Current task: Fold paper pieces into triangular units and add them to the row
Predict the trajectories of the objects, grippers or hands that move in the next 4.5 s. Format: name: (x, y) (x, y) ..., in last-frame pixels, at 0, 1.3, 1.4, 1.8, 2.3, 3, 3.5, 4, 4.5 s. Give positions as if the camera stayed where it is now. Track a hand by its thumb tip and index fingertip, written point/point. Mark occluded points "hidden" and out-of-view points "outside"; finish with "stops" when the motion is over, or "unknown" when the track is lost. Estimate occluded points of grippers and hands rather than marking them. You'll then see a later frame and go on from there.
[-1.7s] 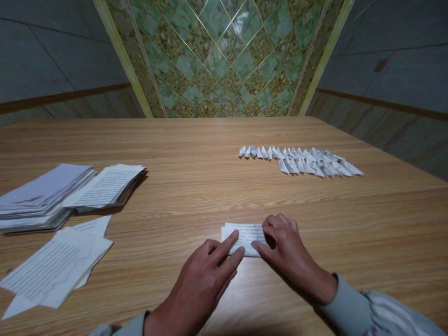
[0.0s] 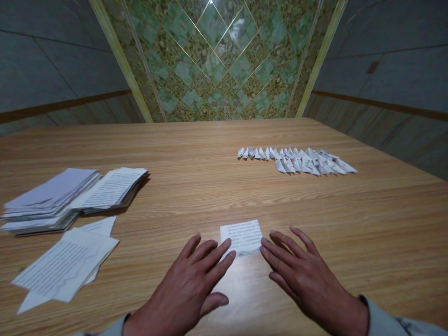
small folded printed paper: (242, 237) (238, 253) (238, 254) (241, 244) (240, 248) (240, 246) stops
left hand: (226, 301)/(236, 257) (223, 268)/(235, 267) (224, 269)/(236, 265) (230, 247)/(227, 248) (231, 254)/(229, 259) (235, 248)/(227, 252) (228, 246)/(226, 249) (228, 247)/(225, 251) (228, 246)/(223, 246)
right hand: (265, 273)/(258, 252) (246, 258)/(252, 263) (248, 261)/(252, 265) (247, 252)/(253, 262) (247, 269)/(254, 261) (250, 245)/(258, 255) (247, 247)/(260, 257) (249, 247)/(258, 256) (252, 247)/(253, 241)

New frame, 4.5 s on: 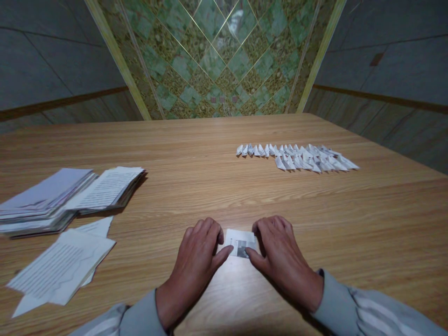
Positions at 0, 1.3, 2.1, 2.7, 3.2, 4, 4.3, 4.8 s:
small folded printed paper: (239, 244) (243, 246) (243, 245) (242, 258) (237, 257) (235, 254) stops
left hand: (227, 246)/(222, 246) (232, 246)/(241, 239) (233, 246)/(241, 236) (228, 258)/(232, 266) (236, 281)/(232, 285) (231, 267)/(222, 271) (232, 268)/(220, 269) (229, 264)/(221, 267)
right hand: (251, 247)/(253, 240) (271, 194)/(270, 185) (276, 178)/(275, 178) (257, 254)/(248, 260) (249, 272)/(245, 274) (240, 272)/(246, 274) stops

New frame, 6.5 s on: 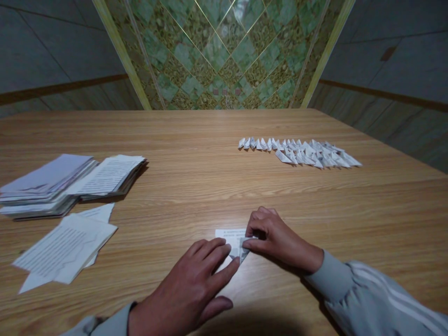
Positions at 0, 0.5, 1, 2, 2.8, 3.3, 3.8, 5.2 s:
small folded printed paper: (237, 243) (236, 242) (236, 243) (236, 240) (238, 241) (240, 247) (239, 256) (239, 240)
left hand: (231, 304)/(242, 263) (226, 300)/(244, 257) (228, 299)/(243, 262) (227, 304)/(244, 262) (226, 301)/(243, 263) (231, 269)/(234, 253) (232, 259)/(236, 249) (242, 247)/(242, 240)
right hand: (242, 247)/(248, 241) (241, 247)/(248, 240) (244, 243)/(252, 233) (261, 256)/(243, 245) (259, 257)/(246, 250) (251, 284)/(237, 278) (248, 242)/(245, 242) (246, 233)/(243, 228)

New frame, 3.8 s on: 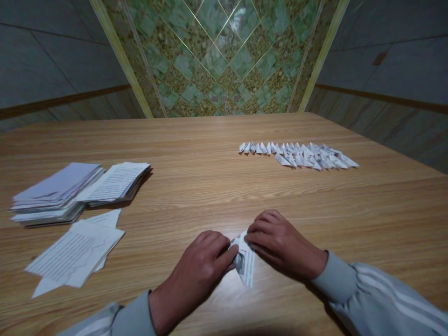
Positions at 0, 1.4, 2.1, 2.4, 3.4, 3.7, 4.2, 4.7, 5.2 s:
small folded printed paper: (243, 257) (242, 241) (241, 235) (239, 231) (241, 232) (239, 232) stops
left hand: (236, 260)/(239, 250) (246, 248)/(245, 241) (251, 248)/(246, 247) (248, 243)/(248, 252) (253, 246)/(253, 246) (247, 239)/(248, 236) (251, 240)/(251, 242) (250, 237)/(250, 241) (244, 232)/(248, 239)
right hand: (251, 243)/(248, 244) (249, 234)/(246, 230) (240, 237)/(248, 239) (243, 233)/(248, 233) (242, 236)/(248, 238) (246, 227)/(248, 228) (245, 226)/(251, 232) (250, 228)/(244, 225) (245, 234)/(239, 226)

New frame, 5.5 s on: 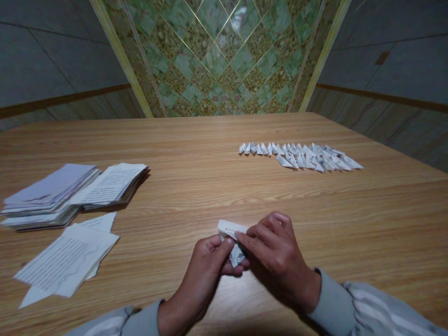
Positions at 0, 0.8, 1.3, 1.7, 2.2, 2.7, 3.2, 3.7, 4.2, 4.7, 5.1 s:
left hand: (241, 235)/(246, 247) (238, 236)/(245, 251) (238, 237)/(246, 242) (235, 236)/(235, 249) (237, 236)/(237, 251) (235, 234)/(235, 251) (225, 235)/(233, 237) (227, 246)/(232, 247) (238, 248)/(238, 253) (235, 244)/(237, 246) (233, 244)/(236, 241)
right hand: (242, 246)/(235, 237) (251, 231)/(247, 221) (245, 237)/(254, 251) (240, 243)/(250, 259) (245, 236)/(249, 253) (247, 237)/(254, 249) (254, 230)/(253, 234) (253, 238)/(257, 245) (254, 244)/(257, 247) (251, 239)/(257, 245) (252, 235)/(257, 239)

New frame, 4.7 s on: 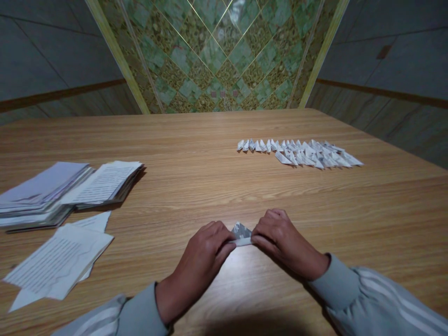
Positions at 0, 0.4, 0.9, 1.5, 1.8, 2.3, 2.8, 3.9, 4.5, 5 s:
left hand: (233, 242)/(236, 245) (231, 243)/(235, 240) (239, 246)/(241, 244) (225, 262)/(235, 249) (213, 266)/(225, 252) (235, 239)/(238, 239) (238, 236)/(239, 241) (232, 219)/(231, 229) (240, 234)/(242, 235) (247, 236)/(244, 235)
right hand: (249, 237)/(256, 243) (250, 234)/(256, 238) (249, 237)/(251, 239) (252, 253)/(249, 252) (256, 246)/(257, 249) (251, 242)/(255, 241) (242, 240)/(245, 244) (252, 230)/(253, 247) (250, 224)/(250, 230) (240, 250)/(243, 237)

